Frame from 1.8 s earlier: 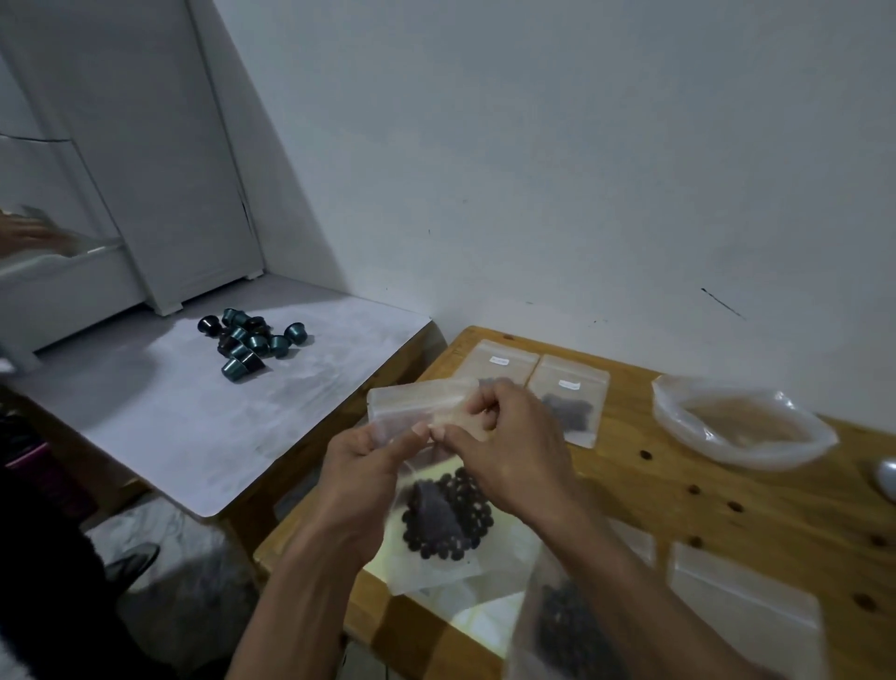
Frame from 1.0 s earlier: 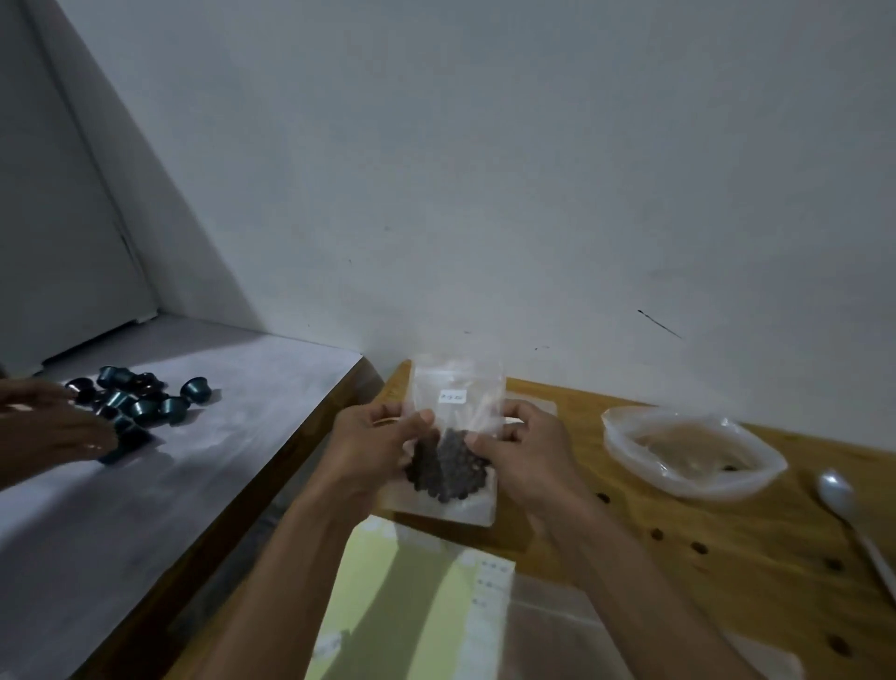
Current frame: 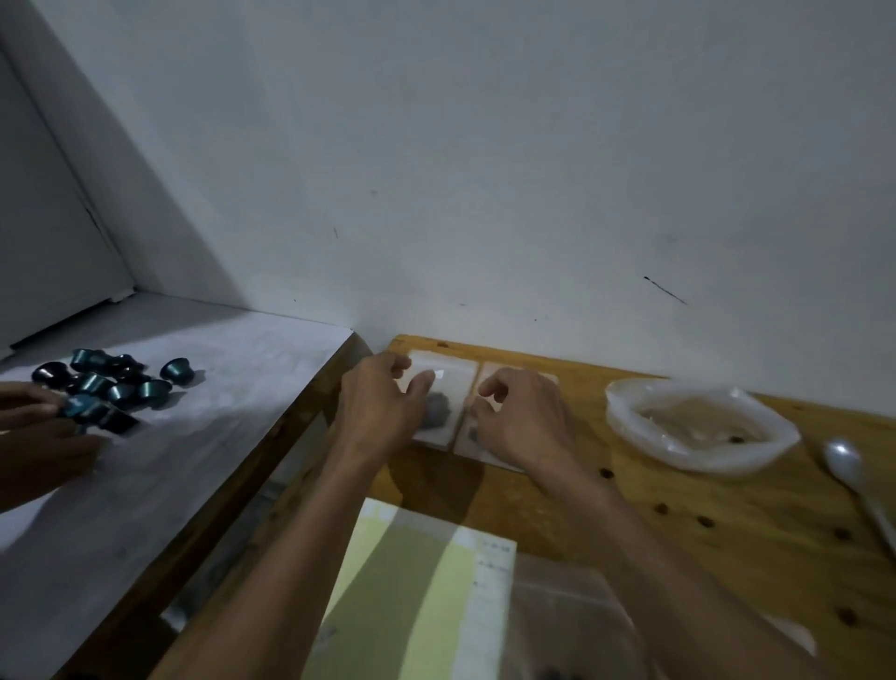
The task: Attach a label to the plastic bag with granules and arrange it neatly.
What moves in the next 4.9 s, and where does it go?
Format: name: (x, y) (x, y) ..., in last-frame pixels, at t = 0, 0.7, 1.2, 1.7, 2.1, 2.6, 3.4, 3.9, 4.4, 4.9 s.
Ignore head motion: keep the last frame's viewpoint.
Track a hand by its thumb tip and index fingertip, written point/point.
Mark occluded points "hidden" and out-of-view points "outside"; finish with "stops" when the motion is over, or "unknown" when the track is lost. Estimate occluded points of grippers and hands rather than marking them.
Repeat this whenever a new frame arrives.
clear zip bag of dark granules: (792, 635) outside outside (422, 679) (166, 679) (189, 657) (341, 607) (445, 461) (510, 411) (510, 417)
small white sticker label: hidden (328, 636) (328, 636) (328, 636) (328, 636) (315, 598) (342, 527) (446, 417) (514, 376) (510, 385)
left hand: (431, 365)/(405, 356) (716, 646)/(670, 575) (764, 571)/(762, 573) (366, 569)/(407, 558) (76, 589)/(129, 565) (112, 571)/(162, 567) (331, 535)/(354, 530) (433, 451)/(411, 423) (513, 396)/(476, 354) (484, 412)/(454, 384)
right hand: (471, 395)/(479, 389) (772, 670)/(787, 644) (842, 593)/(871, 562) (469, 528)/(470, 519) (331, 607)/(375, 634) (322, 591)/(348, 617) (336, 519)/(380, 490) (458, 431)/(475, 405) (526, 392)/(552, 364) (520, 423)/(528, 402)

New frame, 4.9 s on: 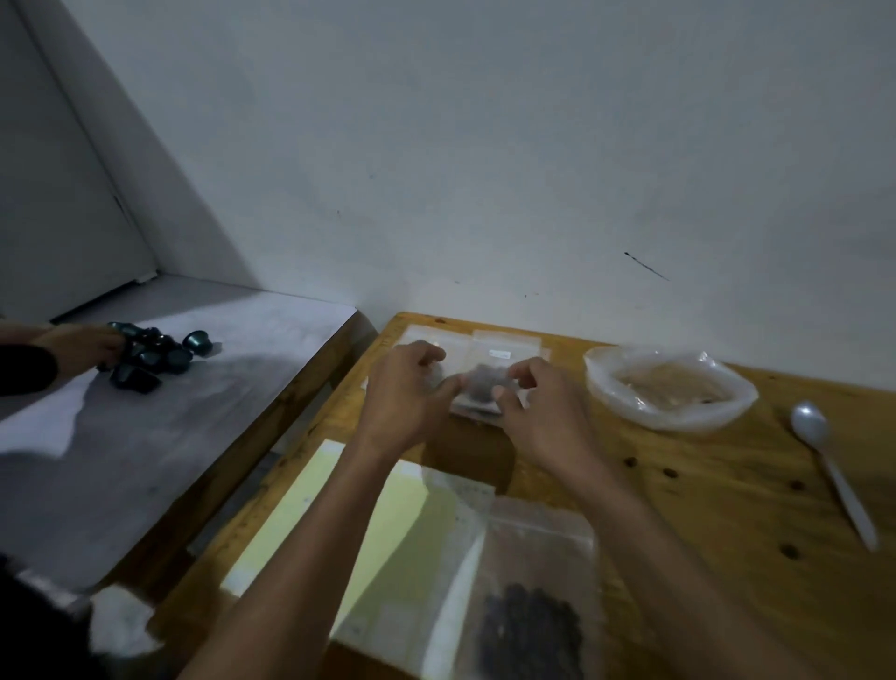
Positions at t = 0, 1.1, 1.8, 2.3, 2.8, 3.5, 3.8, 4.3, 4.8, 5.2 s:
clear zip bag of dark granules: (532, 600) (466, 566) (161, 568) (168, 577) (299, 538) (333, 519) (399, 446) (455, 351) (459, 366) (472, 381)
small white sticker label: (312, 506) (312, 506) (312, 506) (314, 507) (293, 459) (331, 460) (394, 396) (459, 317) (463, 345) (467, 348)
left hand: (468, 371)/(442, 348) (432, 469)/(445, 458) (94, 489)/(122, 489) (118, 495)/(135, 494) (270, 458)/(299, 462) (324, 461)/(326, 443) (396, 428)/(365, 395) (453, 347)/(422, 314) (451, 361)/(435, 333) (504, 366)/(484, 341)
right hand: (501, 382)/(510, 365) (497, 466)/(514, 421) (312, 489)/(318, 471) (319, 488)/(326, 504) (305, 444)/(306, 461) (333, 446)/(352, 438) (410, 383)/(448, 362) (471, 347)/(483, 325) (470, 361)/(485, 351) (534, 388)/(537, 375)

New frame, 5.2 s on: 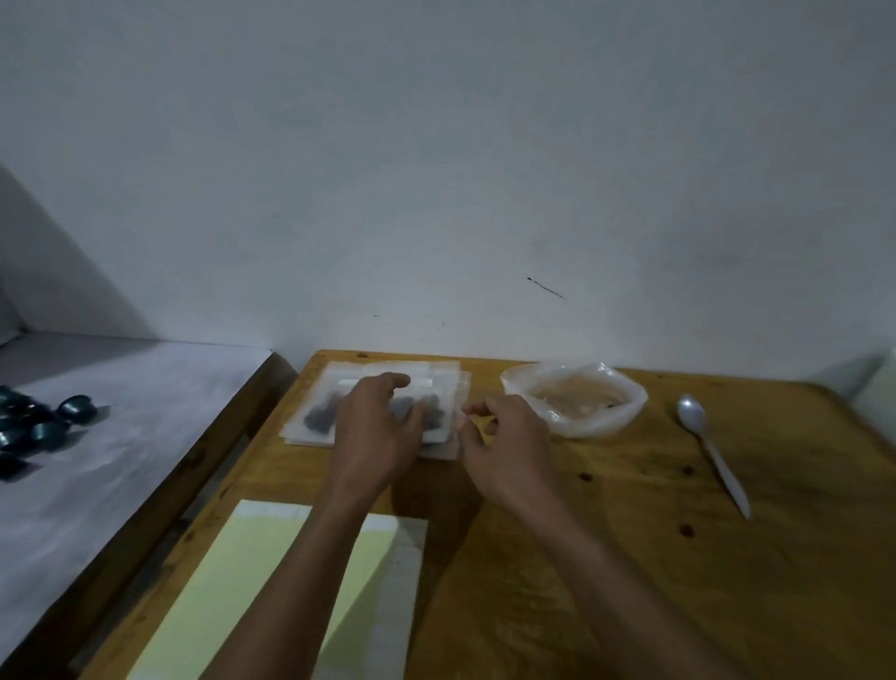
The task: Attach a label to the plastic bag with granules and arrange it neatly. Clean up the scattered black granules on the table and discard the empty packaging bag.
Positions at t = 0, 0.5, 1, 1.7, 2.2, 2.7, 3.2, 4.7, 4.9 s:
loose black granules: (585, 477) (585, 477) (585, 477) (585, 477) (585, 477) (563, 506) (569, 478) (648, 514) (733, 562)
left hand: (425, 397)/(403, 374) (505, 485)/(500, 478) (503, 494)/(501, 504) (504, 490)/(504, 495) (504, 494)/(501, 499) (506, 493)/(503, 499) (540, 505)/(506, 484) (548, 512)/(515, 499) (579, 529)/(571, 531)
right hand: (455, 416)/(457, 402) (708, 475)/(678, 469) (711, 488)/(688, 479) (638, 482)/(620, 479) (585, 468)/(589, 479) (553, 518)/(550, 512) (575, 464)/(564, 479) (647, 486)/(643, 491) (726, 522)/(726, 538)

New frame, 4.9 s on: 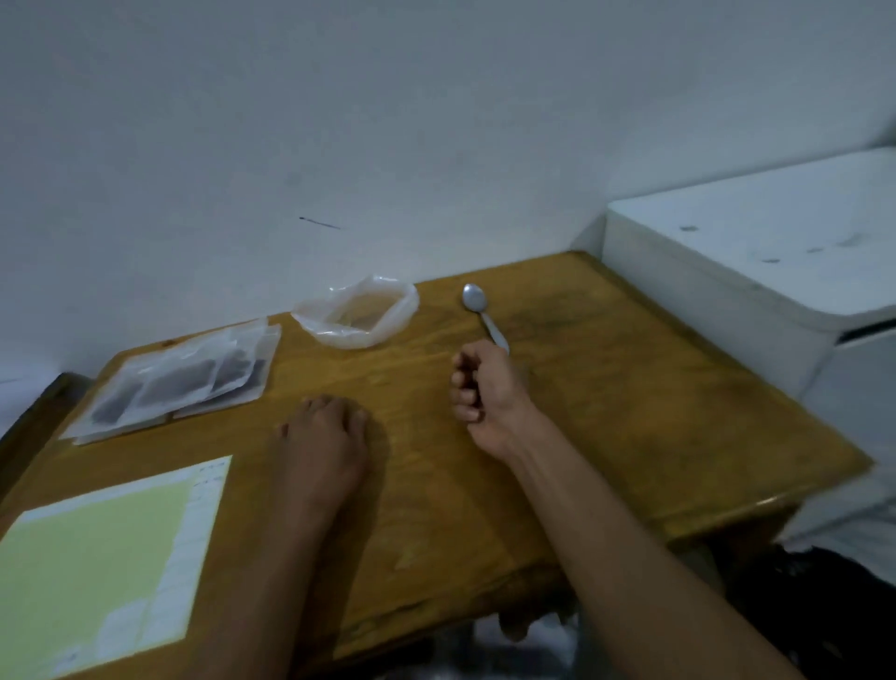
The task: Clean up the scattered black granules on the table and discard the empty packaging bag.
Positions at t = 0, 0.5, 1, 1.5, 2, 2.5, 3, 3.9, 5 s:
empty clear plastic packaging bag: (357, 311) (357, 311) (357, 311) (357, 311) (357, 311) (357, 311) (357, 311) (562, 316) outside
left hand: (363, 408)/(364, 415) (836, 430)/(810, 380) (892, 463)/(877, 431) (895, 464)/(880, 429) (756, 440)/(740, 396) (455, 405)/(441, 371) (332, 361)/(268, 297) (516, 332)/(501, 312) outside
right hand: (464, 357)/(456, 366) outside outside outside outside (473, 393)/(475, 370) (396, 345)/(403, 256) (625, 322)/(644, 288) outside

